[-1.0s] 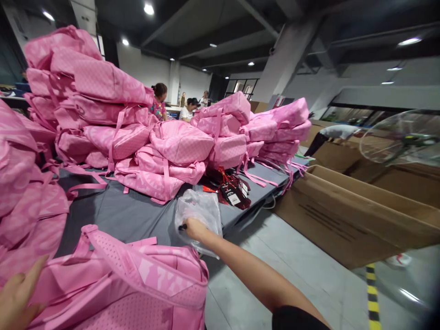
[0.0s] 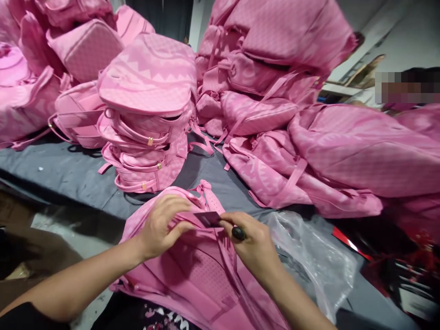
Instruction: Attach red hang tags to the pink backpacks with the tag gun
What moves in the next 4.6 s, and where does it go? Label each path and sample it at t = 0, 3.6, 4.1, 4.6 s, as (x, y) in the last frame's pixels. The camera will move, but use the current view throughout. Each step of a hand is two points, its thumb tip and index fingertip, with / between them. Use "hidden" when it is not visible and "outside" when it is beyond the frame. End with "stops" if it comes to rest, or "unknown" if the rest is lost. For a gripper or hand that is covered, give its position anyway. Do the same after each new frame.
pink patterned backpack: (192, 266) outside hidden hidden
green pen-shaped tool with black ends: (237, 233) hidden (293, 170) (294, 264)
left hand: (187, 221)/(188, 210) outside unknown

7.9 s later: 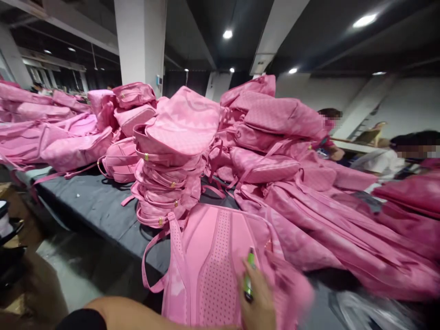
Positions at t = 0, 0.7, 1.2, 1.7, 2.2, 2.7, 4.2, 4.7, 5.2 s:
pink patterned backpack: (223, 270) (217, 296) (220, 291) (218, 282) (214, 277) (214, 273) (226, 253) (259, 278) (233, 299)
green pen-shaped tool with black ends: (249, 277) (265, 319) (297, 329) (298, 321) (298, 319) (286, 305) (271, 294) outside (263, 315)
left hand: outside/(154, 314) (258, 265)/(249, 251) (254, 255)/(244, 243) (254, 284)/(251, 273) (253, 283)/(248, 279) (251, 279)/(246, 278) (239, 268)/(245, 268) unknown
right hand: (234, 271)/(237, 253) (253, 325)/(267, 309) (286, 323)/(290, 311) (276, 301)/(275, 309) (271, 294)/(268, 296) (265, 287)/(262, 296) (255, 286)/(256, 291) (286, 319)/(279, 294) (244, 300)/(248, 287)

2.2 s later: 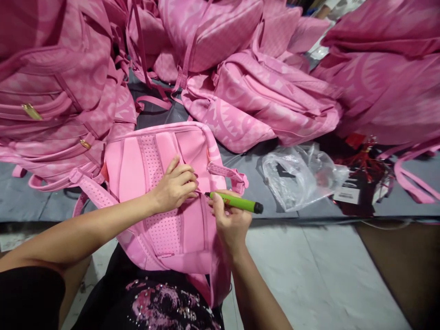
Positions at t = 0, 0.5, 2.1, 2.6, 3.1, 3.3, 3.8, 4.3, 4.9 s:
pink patterned backpack: (165, 202) (165, 196) (179, 174) (215, 215) (187, 235) (176, 263) (189, 261) (188, 245) (190, 226)
green pen-shaped tool with black ends: (235, 202) (227, 195) (215, 191) (237, 247) (202, 226) (188, 268) (231, 255) (216, 217) (218, 206)
left hand: (198, 192)/(194, 190) (196, 189)/(193, 189) (187, 182)/(194, 179) unknown
right hand: (214, 194)/(212, 194) (209, 190)/(208, 195) (201, 192)/(203, 195) (218, 239)/(213, 213) (181, 227)/(183, 212) (174, 250)/(177, 239) (209, 241)/(217, 223) (201, 210)/(198, 198) (207, 201)/(202, 192)

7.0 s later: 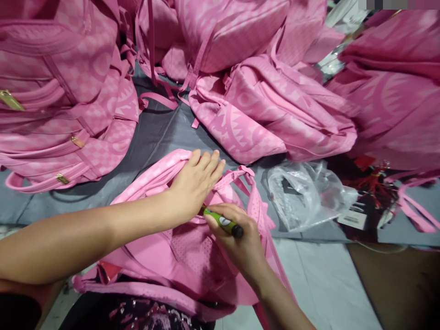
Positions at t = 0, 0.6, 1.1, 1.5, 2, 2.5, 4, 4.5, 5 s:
pink patterned backpack: (186, 240) (190, 245) (198, 283) (206, 286) (204, 263) (199, 260) (174, 241) (195, 225) (207, 207)
green pen-shaped tool with black ends: (222, 221) (218, 219) (201, 246) (210, 245) (200, 242) (192, 222) (181, 211) (285, 195) (286, 194)
clear plastic bag of cards: (307, 194) (307, 194) (307, 194) (307, 194) (307, 194) (307, 194) (307, 194) (307, 194) (320, 193)
left hand: (204, 184)/(222, 163) (204, 189)/(221, 163) (163, 203)/(214, 165) (157, 196)/(192, 147) (159, 182)/(193, 142) (157, 181)/(191, 143) (157, 173)/(180, 144) (156, 175)/(183, 147) (159, 182)/(182, 150)
right hand: (206, 215)/(206, 211) (207, 214)/(206, 211) (187, 237)/(185, 233) (197, 236)/(195, 233) (186, 237)/(183, 228) (182, 218)/(177, 205) (169, 213)/(167, 201) (288, 204)/(281, 197) (287, 194)/(284, 194)

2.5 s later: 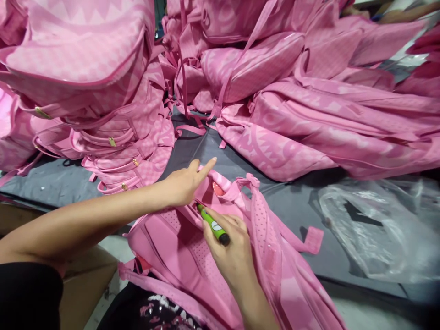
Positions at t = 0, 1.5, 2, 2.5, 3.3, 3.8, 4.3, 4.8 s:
pink patterned backpack: (220, 261) (194, 242) (213, 231) (225, 221) (225, 227) (222, 229) (203, 249) (209, 261)
green pen-shaped tool with black ends: (213, 225) (204, 215) (341, 220) (353, 223) (353, 225) (354, 226) (412, 255) (381, 294)
black printed card: hidden hidden hidden hidden hidden (347, 218) (385, 235) (338, 242)
clear plastic bag of cards: (378, 227) (378, 227) (378, 227) (416, 226) (417, 231) (417, 234) (399, 240) (424, 256)
left hand: (186, 190)/(213, 160) (187, 185)/(205, 162) (186, 187)/(208, 164) (188, 193)/(207, 167) (188, 194)/(210, 169) (184, 192)/(214, 168) (188, 189)/(211, 165) (243, 207)/(262, 177)
right hand: (204, 220)/(201, 208) (194, 214)/(192, 205) (348, 232)/(336, 222) (355, 223)/(351, 223) unknown

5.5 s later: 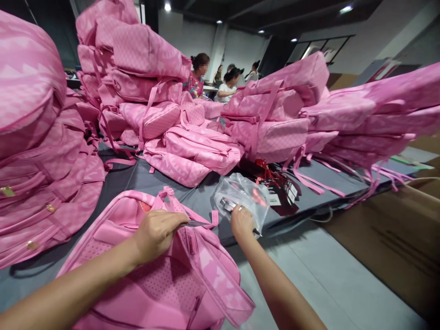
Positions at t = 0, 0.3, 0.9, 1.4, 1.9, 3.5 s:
green pen-shaped tool with black ends: (228, 234) (233, 238) (223, 221) (187, 261) (165, 221) (125, 216)
black printed card: (195, 223) (199, 223) (171, 231) (162, 293) (146, 219) hidden
left hand: (177, 223)/(189, 223) (179, 224)/(196, 223) (155, 234)/(176, 225) (165, 273)/(166, 265) (122, 238)/(126, 231) (107, 241)/(103, 220)
right hand: (240, 214)/(239, 209) (212, 231)/(208, 216) (212, 217)/(211, 213) (166, 280)/(167, 280) (163, 221)/(153, 218) (118, 226)/(118, 229)

